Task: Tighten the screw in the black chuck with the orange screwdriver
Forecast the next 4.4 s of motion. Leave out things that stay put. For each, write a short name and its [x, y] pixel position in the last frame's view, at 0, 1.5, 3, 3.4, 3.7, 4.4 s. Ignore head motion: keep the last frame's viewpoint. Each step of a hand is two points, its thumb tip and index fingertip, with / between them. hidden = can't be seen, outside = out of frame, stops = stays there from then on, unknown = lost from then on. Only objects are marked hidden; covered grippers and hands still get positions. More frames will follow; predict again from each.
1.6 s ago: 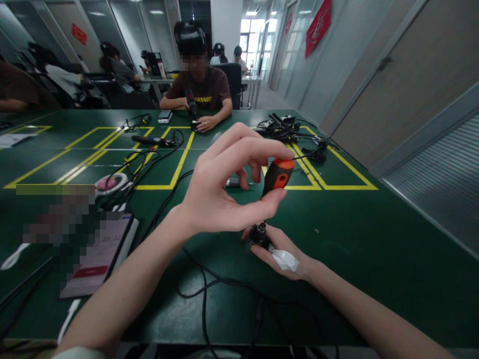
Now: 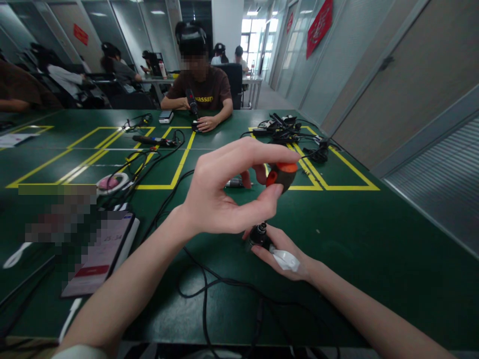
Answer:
orange and black screwdriver: [278, 182] [275, 184] [274, 183] [274, 184] [275, 185] [263, 189]
left hand: [274, 190]/[304, 175] [297, 191]/[304, 173] [289, 183]/[310, 175] [285, 177]/[302, 169] [297, 190]/[299, 172] [299, 189]/[300, 171]

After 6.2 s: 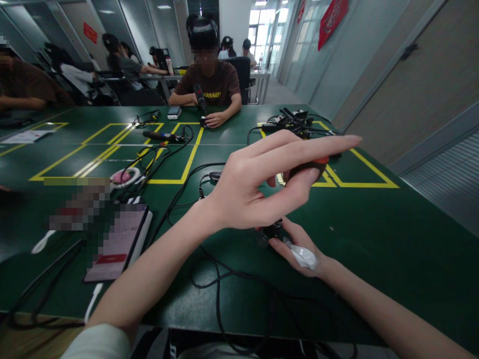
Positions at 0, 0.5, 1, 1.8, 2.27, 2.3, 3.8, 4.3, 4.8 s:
orange and black screwdriver: [299, 177] [303, 177] [308, 174] [302, 178] [302, 175] [302, 175] [297, 178] [297, 175] [289, 182]
left hand: [312, 172]/[371, 157] [311, 168]/[367, 162] [320, 175]/[355, 165] [327, 184]/[356, 170] [316, 172]/[350, 166] [316, 173]/[350, 166] [324, 182]/[337, 170] [321, 179]/[334, 164] [328, 189]/[338, 168]

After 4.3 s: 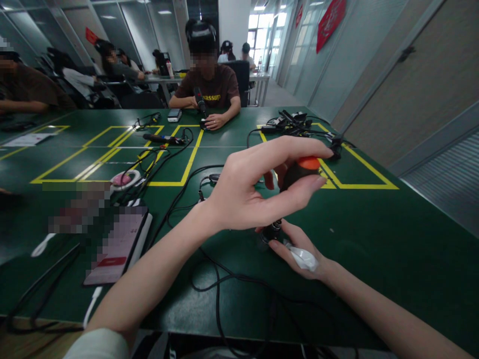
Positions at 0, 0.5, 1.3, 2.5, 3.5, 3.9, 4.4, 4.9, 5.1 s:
orange and black screwdriver: [295, 177] [288, 184] [292, 183] [295, 179] [294, 179] [287, 183] [293, 179] stops
left hand: [319, 182]/[331, 167] [325, 191]/[336, 171] [318, 186]/[358, 166] [315, 178]/[347, 166] [323, 190]/[338, 166] [314, 184]/[343, 161] [313, 178]/[357, 161] [306, 172]/[352, 161] [311, 174]/[347, 169]

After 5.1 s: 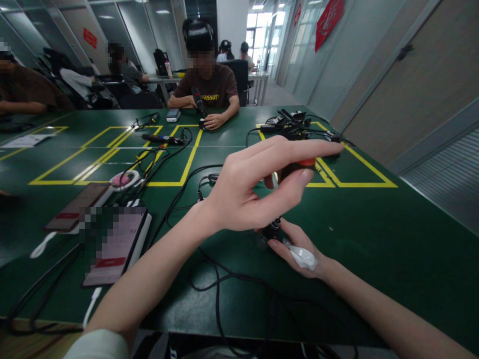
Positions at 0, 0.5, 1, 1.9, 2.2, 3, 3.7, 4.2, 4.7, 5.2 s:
orange and black screwdriver: [292, 177] [292, 177] [292, 178] [292, 178] [290, 180] [285, 185] [289, 180] [294, 179] stops
left hand: [308, 173]/[344, 167] [312, 179]/[340, 164] [308, 175]/[338, 170] [305, 176]/[343, 169] [312, 180]/[319, 173] [307, 182]/[330, 175] [310, 176]/[355, 164] [320, 184]/[338, 165] [306, 177]/[338, 167] [301, 183]/[341, 166]

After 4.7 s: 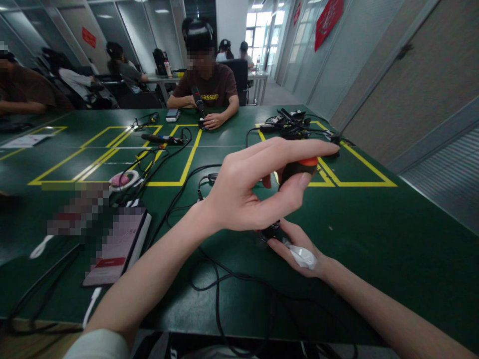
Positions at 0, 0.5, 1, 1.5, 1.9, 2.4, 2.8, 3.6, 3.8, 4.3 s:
left hand: [305, 176]/[337, 166] [300, 182]/[340, 165] [304, 183]/[340, 166] [320, 190]/[331, 172] [336, 204]/[330, 172] [307, 178]/[342, 165] [323, 190]/[339, 167] [313, 185]/[348, 164] [300, 178]/[365, 159] [303, 178]/[351, 163]

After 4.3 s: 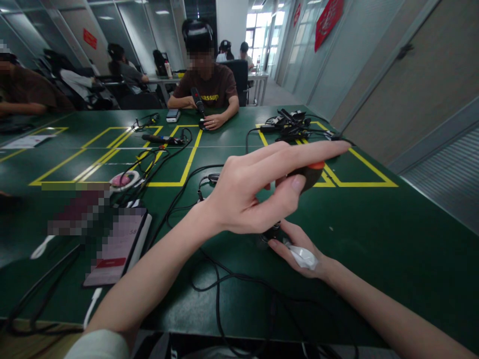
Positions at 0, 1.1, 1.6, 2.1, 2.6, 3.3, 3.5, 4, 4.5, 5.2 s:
orange and black screwdriver: [299, 181] [296, 178] [294, 177] [296, 179] [297, 179] [294, 179] [292, 178] [292, 178] [281, 182] [287, 183]
left hand: [304, 179]/[352, 164] [304, 177]/[334, 171] [322, 190]/[327, 168] [303, 179]/[338, 167] [321, 190]/[335, 163] [325, 188]/[323, 172] [331, 197]/[318, 166] [309, 180]/[341, 167] [320, 185]/[322, 172] [321, 186]/[348, 168]

